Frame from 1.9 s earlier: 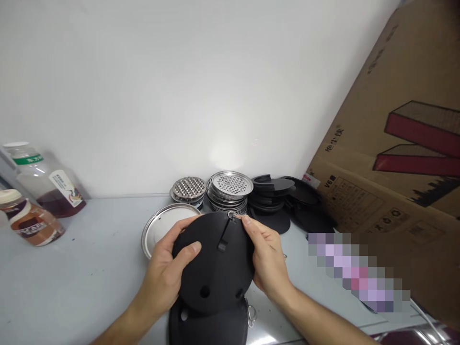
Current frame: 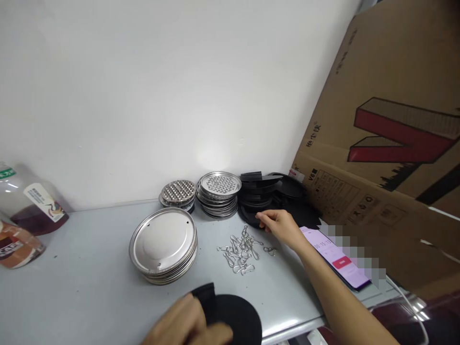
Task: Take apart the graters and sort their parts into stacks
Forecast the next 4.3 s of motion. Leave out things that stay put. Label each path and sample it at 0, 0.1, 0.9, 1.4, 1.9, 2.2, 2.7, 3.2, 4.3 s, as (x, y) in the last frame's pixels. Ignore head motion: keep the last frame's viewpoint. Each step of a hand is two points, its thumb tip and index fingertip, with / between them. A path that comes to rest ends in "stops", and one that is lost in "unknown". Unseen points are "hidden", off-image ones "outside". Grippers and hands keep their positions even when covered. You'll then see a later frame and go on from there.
black round lid: hidden (206, 290) (162, 274) (165, 274) (178, 262) (173, 263) (190, 251) (200, 254) (288, 183)
metal clip with ring: hidden (274, 293) (212, 237) (210, 231) (211, 221) (208, 223) (211, 207) (213, 209) hidden
right hand: (256, 215)/(254, 222) (257, 212)/(254, 221) (219, 240)/(208, 235) (219, 236)/(208, 228) (219, 225)/(211, 221) (216, 226)/(210, 225) (220, 212)/(214, 207) (222, 208)/(218, 206) (284, 223)/(279, 218)

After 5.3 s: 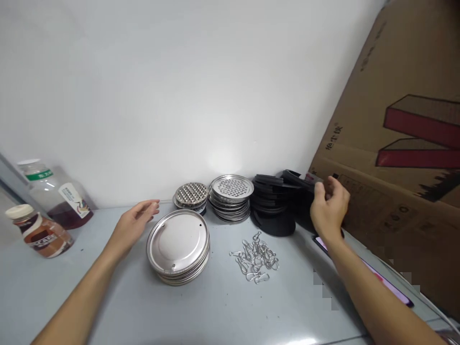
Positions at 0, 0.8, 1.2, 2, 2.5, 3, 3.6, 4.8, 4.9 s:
stack of plain steel plates: (178, 246) (173, 249) (147, 258) (157, 259) (157, 260) (159, 255) stops
pile of metal clips: (255, 258) (255, 258) (255, 258) (250, 260) (230, 278) (246, 273) (245, 280) stops
left hand: (158, 203)/(162, 202) (168, 225)/(176, 219) (155, 230)/(165, 218) (162, 227)/(167, 218) (161, 227)/(167, 217) (162, 223)/(166, 215) (162, 188)/(166, 198) (179, 191)/(179, 196) (179, 191)/(180, 197)
right hand: (316, 187)/(323, 178) (228, 263)/(224, 223) (168, 306)/(181, 237) (248, 243)/(241, 229) (228, 293)/(215, 272) (230, 291)/(220, 267) (200, 220)/(200, 202) (235, 219)/(231, 210) (233, 219)/(231, 210)

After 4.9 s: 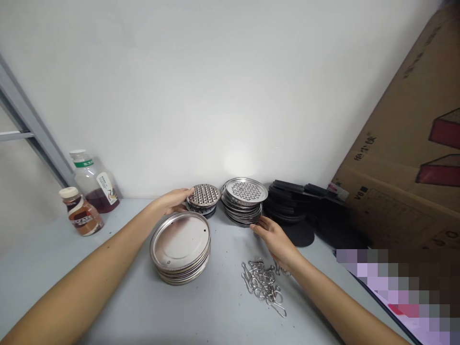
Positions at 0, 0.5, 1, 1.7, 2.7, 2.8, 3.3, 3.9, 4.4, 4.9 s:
stack of plain steel plates: (180, 247) (180, 247) (180, 247) (173, 243) stops
pile of metal clips: (264, 283) (264, 283) (272, 270) (287, 279) (237, 284) (240, 282) (231, 289) stops
metal clip with ring: hidden hidden hidden hidden hidden hidden hidden (242, 267) (237, 257) (239, 254)
left hand: (199, 189)/(198, 195) (181, 196)/(182, 189) (173, 202)/(172, 197) (172, 216)/(173, 212) (251, 317)/(244, 261) (253, 310)/(247, 269) (245, 297)/(245, 285) (242, 286)/(243, 285) (239, 254)/(236, 256) (237, 249)/(240, 247)
right hand: (251, 222)/(248, 213) (246, 229)/(244, 228) (245, 284)/(233, 264) (292, 264)/(288, 246) (260, 269)/(254, 264) (256, 280)/(251, 276) (250, 285)/(246, 284) (251, 285)/(247, 286) (241, 273)/(239, 264) (243, 265)/(240, 266)

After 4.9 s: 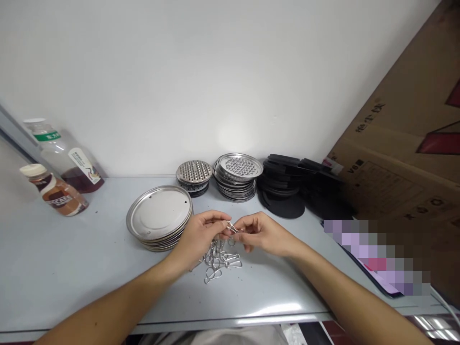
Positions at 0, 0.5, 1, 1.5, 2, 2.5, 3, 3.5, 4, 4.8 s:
metal clip with ring: (231, 228) (234, 233) (231, 228) (230, 223) (235, 226) (231, 223) (232, 220) (234, 219) (232, 215) (265, 231)
left hand: (229, 224)/(232, 222) (228, 226)/(232, 225) (228, 224)/(230, 222) (228, 221)/(230, 216) (235, 230)/(239, 219) (230, 222)/(233, 218) (229, 223)/(231, 220) (230, 229)/(234, 228) (227, 220)/(230, 220) (246, 250)/(249, 234)
right hand: (234, 238)/(232, 239) (243, 244)/(253, 248) (241, 239)/(252, 244) (235, 242)/(240, 230) (238, 222)/(236, 220) (233, 226)/(229, 223) (238, 226)/(226, 218) (241, 224)/(231, 214) (234, 217)/(228, 217) (273, 234)/(271, 235)

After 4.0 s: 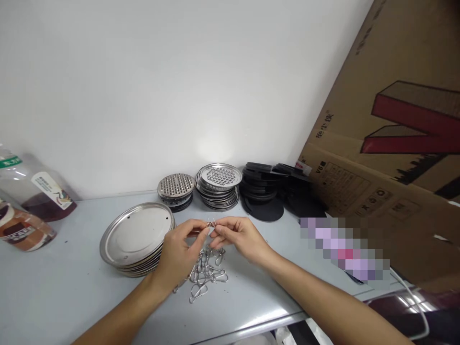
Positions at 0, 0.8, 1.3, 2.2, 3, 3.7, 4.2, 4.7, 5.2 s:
metal clip with ring: (212, 227) (248, 238) (246, 242) (244, 251) stops
metal clip with ring: hidden hidden (218, 255) (219, 236) (217, 225) (219, 224) (219, 221) (242, 241) (241, 242)
left hand: (208, 232)/(211, 231) (230, 260)/(232, 244) (217, 255)/(219, 258) (216, 225)/(224, 230) (215, 230)/(216, 229) (215, 232)/(218, 226) (212, 227)/(216, 225) (219, 241)/(230, 233) (214, 252)/(219, 255)
right hand: (213, 228)/(209, 229) (255, 240)/(253, 242) (235, 268)/(235, 263) (225, 233)/(223, 237) (225, 228)/(219, 225) (224, 227)/(218, 224) (227, 220)/(223, 216) (253, 235)/(246, 239) (247, 231)/(251, 239)

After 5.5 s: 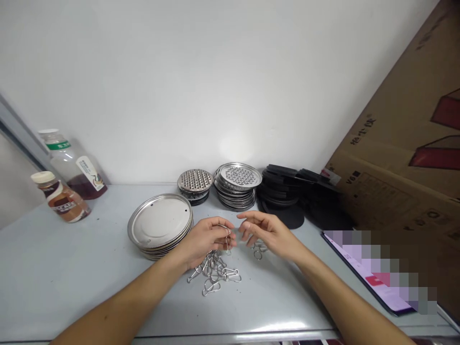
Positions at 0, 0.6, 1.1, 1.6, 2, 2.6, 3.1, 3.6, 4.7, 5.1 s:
metal clip with ring: (228, 236) (231, 226) (232, 223) (236, 222) (235, 224) (239, 223) (237, 224) (237, 223) (255, 245) (251, 249)
left hand: (234, 232)/(234, 229) (232, 223)/(235, 221) (230, 222)/(231, 219) (235, 227)/(231, 218) (239, 232)/(239, 219) (239, 229)/(241, 222) (241, 232)/(243, 228) (239, 228)/(240, 221) (248, 271)/(251, 255) (241, 276)/(238, 273)
right hand: (246, 223)/(238, 219) (228, 235)/(229, 218) (241, 228)/(233, 222) (243, 230)/(234, 220) (246, 231)/(238, 219) (250, 231)/(243, 217) (246, 234)/(240, 219) (239, 226)/(233, 221) (263, 238)/(265, 247) (252, 228)/(249, 233)

